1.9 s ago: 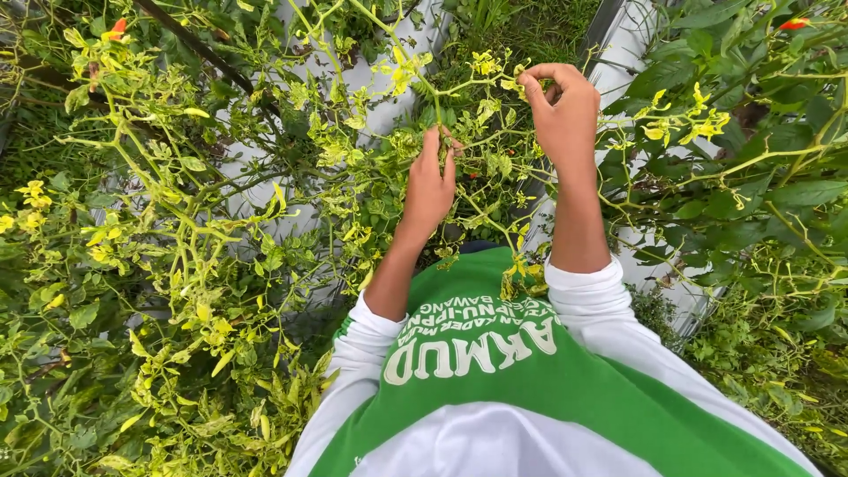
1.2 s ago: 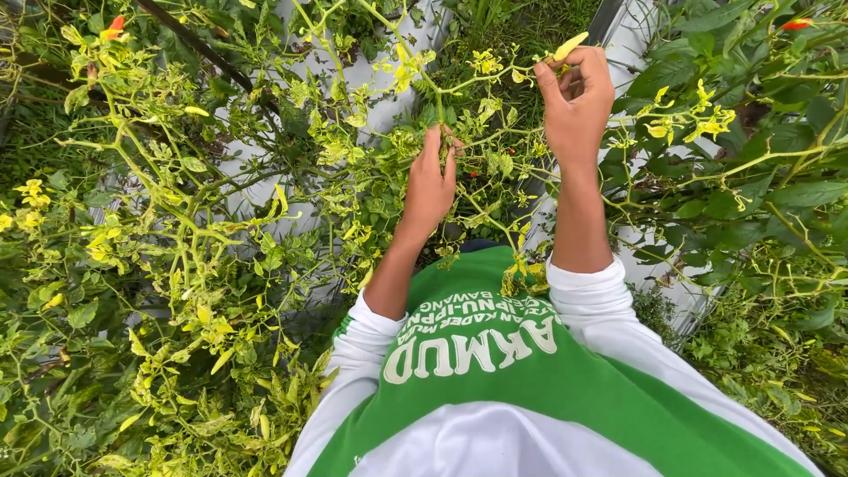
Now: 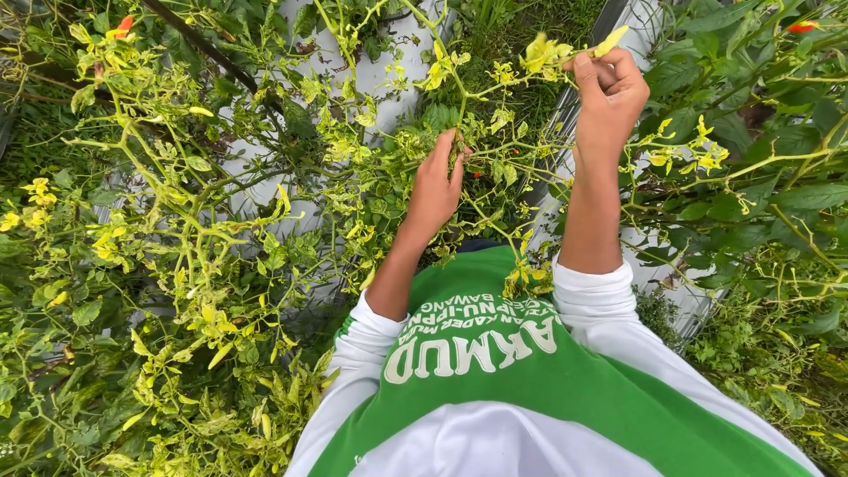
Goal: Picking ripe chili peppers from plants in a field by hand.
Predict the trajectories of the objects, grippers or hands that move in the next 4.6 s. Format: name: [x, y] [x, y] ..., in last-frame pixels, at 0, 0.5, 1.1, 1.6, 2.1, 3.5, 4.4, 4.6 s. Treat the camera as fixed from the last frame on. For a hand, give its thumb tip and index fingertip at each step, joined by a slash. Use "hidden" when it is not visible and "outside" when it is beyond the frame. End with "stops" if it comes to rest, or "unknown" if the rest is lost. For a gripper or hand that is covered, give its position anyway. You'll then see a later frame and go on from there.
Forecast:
pale yellow chili pepper: [610, 41] [601, 36] [619, 37] [612, 41] [658, 25] hidden hidden hidden
long chili branch with yellow-green leaves: [464, 98] [459, 99] [491, 114] [502, 119] [508, 123] [511, 110] [489, 106] [486, 106]
left hand: [460, 160]/[457, 133] [460, 161]/[457, 132] [470, 167]/[471, 142] [476, 159]/[474, 168] [478, 163]/[479, 174] [485, 150]/[487, 162] [457, 139]/[462, 135] [437, 148]/[442, 142]
right hand: [580, 54]/[583, 68] [572, 53]/[581, 59] [596, 54]/[598, 63] [593, 64]/[597, 72] [629, 50]/[626, 56] [510, 115]/[516, 110] [469, 131]/[471, 132] [468, 129]/[474, 133]

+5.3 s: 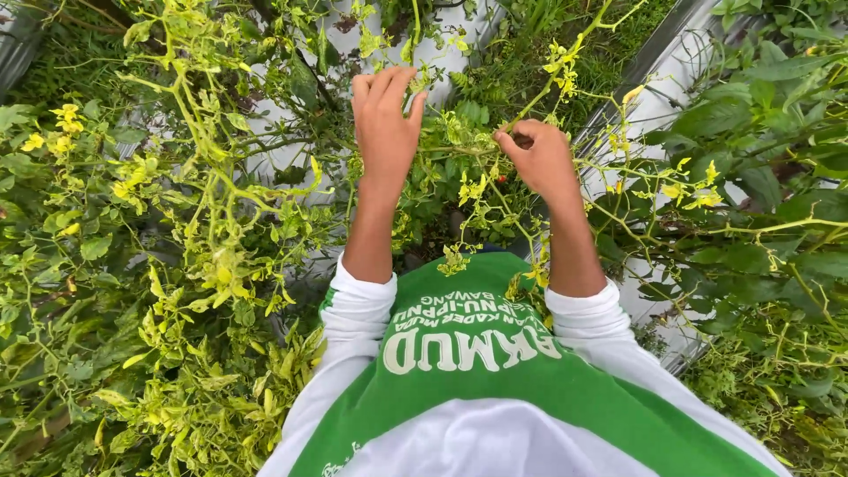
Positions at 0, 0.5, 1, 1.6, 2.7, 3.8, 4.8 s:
left hand: [425, 92]/[416, 70] [427, 94]/[419, 79] [425, 95]/[423, 94] [399, 70]/[386, 70] [402, 74]/[394, 78] [407, 79]/[407, 86] [397, 75]/[387, 63]

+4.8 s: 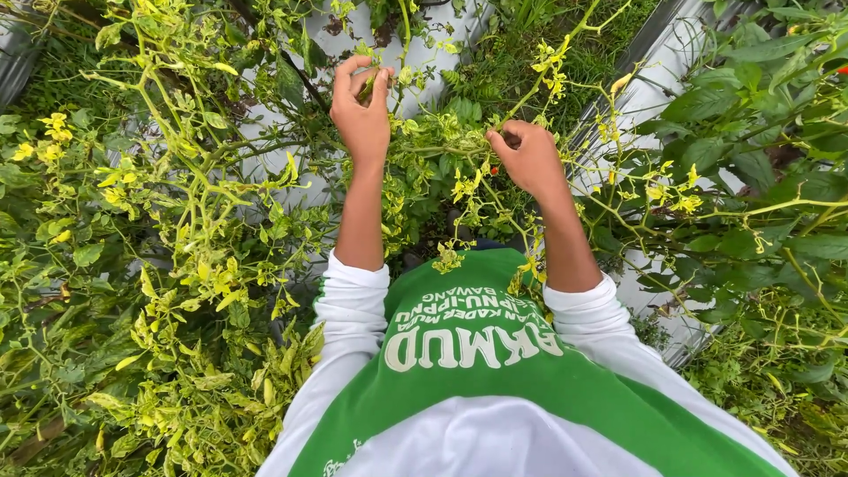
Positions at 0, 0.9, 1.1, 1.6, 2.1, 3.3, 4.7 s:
long chili branch with yellow-green leaves: [514, 110] [514, 110] [513, 109] [513, 82] hidden hidden hidden
left hand: [382, 73]/[371, 61] [389, 80]/[376, 61] [377, 83]/[365, 62] [351, 128]/[356, 118] [394, 175]/[385, 149] [295, 179]/[261, 166] [260, 162]/[242, 148]
right hand: [488, 132]/[510, 156] [488, 132]/[511, 155] [488, 131]/[510, 155] [495, 101]/[511, 128] [504, 59]/[492, 35] [385, 219]/[384, 213] [309, 218]/[295, 204]

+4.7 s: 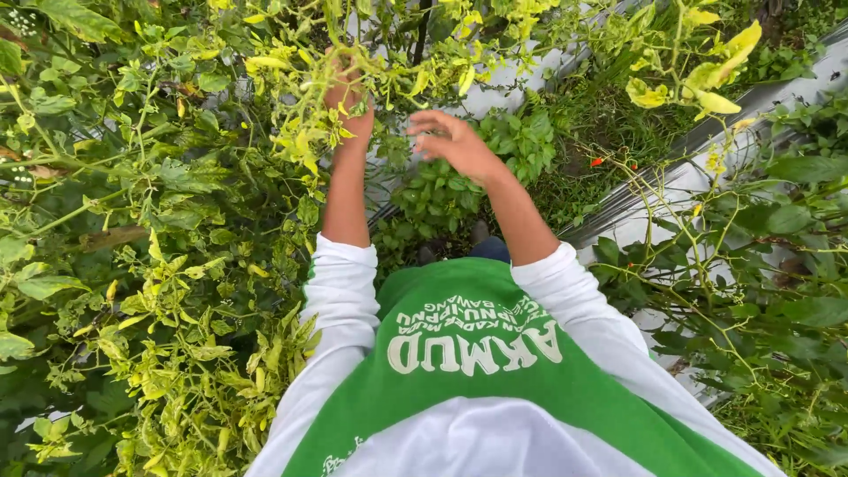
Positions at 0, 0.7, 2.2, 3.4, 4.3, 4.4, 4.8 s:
long chili branch with yellow-green leaves: hidden hidden [506, 202] [534, 184] [532, 154] [532, 150] [532, 137]
left hand: [365, 82]/[357, 60] [371, 87]/[346, 59] [422, 135]/[422, 118] [499, 165]/[499, 140] [517, 157]/[513, 129] [516, 158]/[514, 127] [528, 145]/[521, 112]
right hand: [420, 139]/[407, 123] [446, 84]/[446, 87] [461, 154]/[468, 155] [492, 206]/[491, 203] [465, 49]/[438, 38] [457, 30]/[433, 20] outside

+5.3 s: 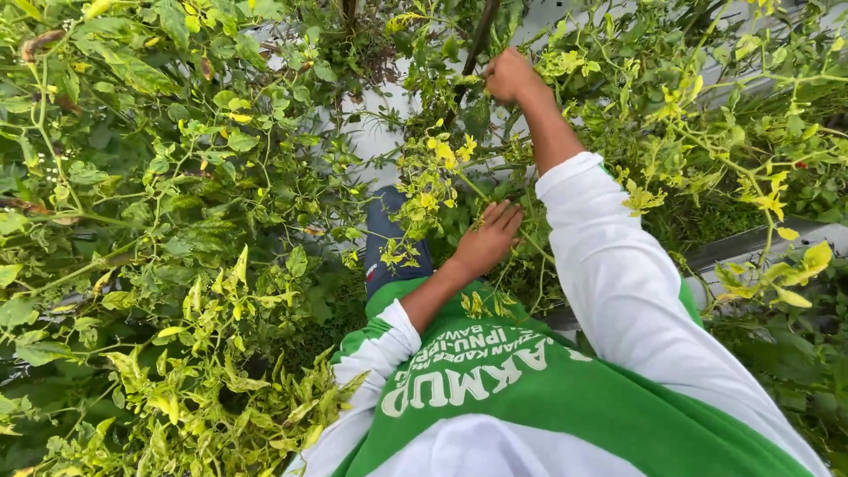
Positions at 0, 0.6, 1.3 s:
right hand: [505, 87]/[483, 79] [491, 84]/[487, 89] [488, 86]/[485, 90]

